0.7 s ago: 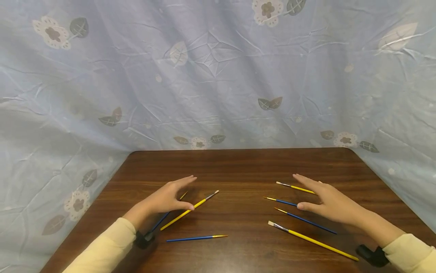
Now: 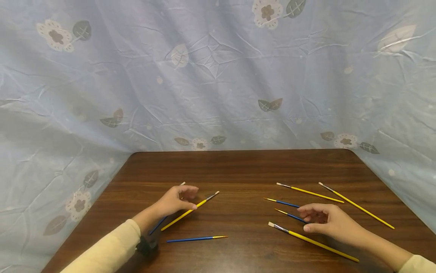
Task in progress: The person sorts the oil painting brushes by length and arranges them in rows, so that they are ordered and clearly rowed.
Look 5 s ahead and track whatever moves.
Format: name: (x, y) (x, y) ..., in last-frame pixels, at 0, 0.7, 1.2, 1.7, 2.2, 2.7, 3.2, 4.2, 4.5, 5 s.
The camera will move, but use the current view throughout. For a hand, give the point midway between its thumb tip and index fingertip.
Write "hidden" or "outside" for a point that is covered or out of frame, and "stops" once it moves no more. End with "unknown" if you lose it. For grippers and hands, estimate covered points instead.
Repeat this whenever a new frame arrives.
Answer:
thick yellow paintbrush: (190, 211) (190, 211) (190, 211) (190, 211) (191, 210) (191, 209) (191, 208) (195, 201) (196, 200) (199, 198)
thick yellow paintbrush: (313, 242) (313, 242) (313, 242) (313, 242) (314, 241) (314, 241) (314, 241) (296, 222) (288, 214) (274, 199)
right hand: (300, 216) (300, 230) (303, 237) (309, 242) (308, 241) (308, 240) (308, 239) (291, 220) (283, 212) (270, 198)

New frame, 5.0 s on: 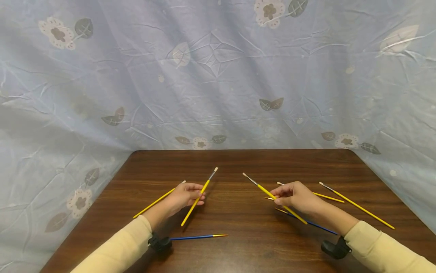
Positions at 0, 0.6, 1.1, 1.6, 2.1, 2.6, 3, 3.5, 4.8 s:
thick yellow paintbrush: (200, 196) (207, 190) (211, 181) (215, 170) (218, 165) (223, 166) (225, 167) stops
thick yellow paintbrush: (275, 198) (259, 181) (250, 174) (246, 166) (242, 164) (242, 165) (241, 166) (241, 167) (240, 170)
left hand: (202, 191) (208, 188) (211, 179) (216, 170) (218, 165) (222, 165) (224, 166) stops
right hand: (271, 197) (256, 179) (249, 172) (244, 164) (240, 162) (240, 163) (239, 164) stops

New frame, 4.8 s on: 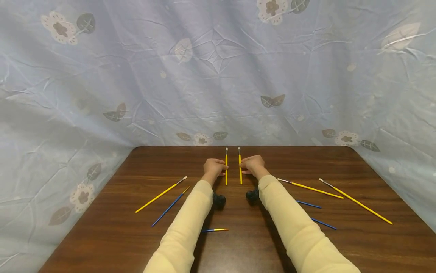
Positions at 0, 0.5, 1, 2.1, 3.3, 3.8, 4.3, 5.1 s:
left hand: (226, 165) (226, 164) (226, 164) (225, 160) (202, 166) (181, 175) (163, 182) (157, 189)
right hand: (239, 163) (239, 162) (239, 162) (242, 157) (267, 160) (292, 166) (320, 174) (350, 187)

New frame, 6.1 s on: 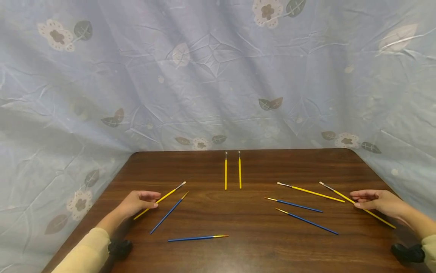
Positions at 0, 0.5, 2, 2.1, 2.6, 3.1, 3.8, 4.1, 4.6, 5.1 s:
slim yellow paintbrush: (160, 200) (160, 201) (160, 199) (159, 199) (161, 193) (167, 188) (186, 183) (193, 180) (203, 176) (209, 171)
slim yellow paintbrush: (357, 205) (357, 204) (357, 202) (357, 202) (355, 198) (341, 187) (308, 181) (296, 177) (278, 170) (264, 166)
left hand: (160, 199) (161, 201) (159, 198) (159, 198) (160, 192) (167, 186) (185, 182) (193, 179) (203, 175) (209, 169)
right hand: (351, 199) (350, 199) (349, 198) (349, 198) (347, 193) (333, 182) (304, 175) (291, 172) (275, 166) (262, 163)

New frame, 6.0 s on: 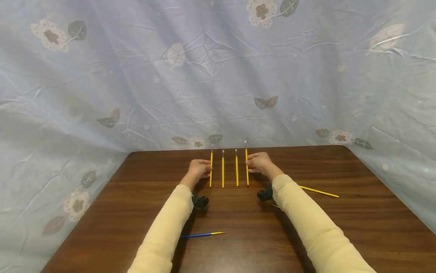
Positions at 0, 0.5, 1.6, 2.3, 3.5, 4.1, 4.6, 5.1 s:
right hand: (245, 160) (244, 162) (244, 164) (244, 164) (245, 161) (259, 155) (273, 159) (293, 169)

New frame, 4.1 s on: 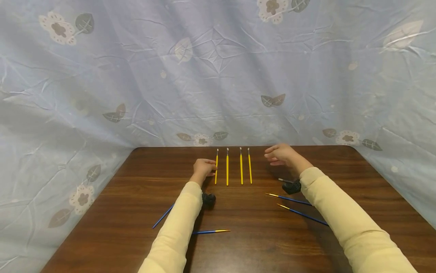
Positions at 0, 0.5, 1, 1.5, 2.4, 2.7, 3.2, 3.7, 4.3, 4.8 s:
yellow paintbrush: (312, 189) (312, 189) (312, 189) (312, 189) (312, 189) (312, 188) (312, 188) (311, 184) (295, 170) (280, 163)
right hand: (264, 154) (279, 158) (299, 169) (313, 183) (317, 190) (316, 190) (316, 190) (314, 187) (296, 173) (280, 166)

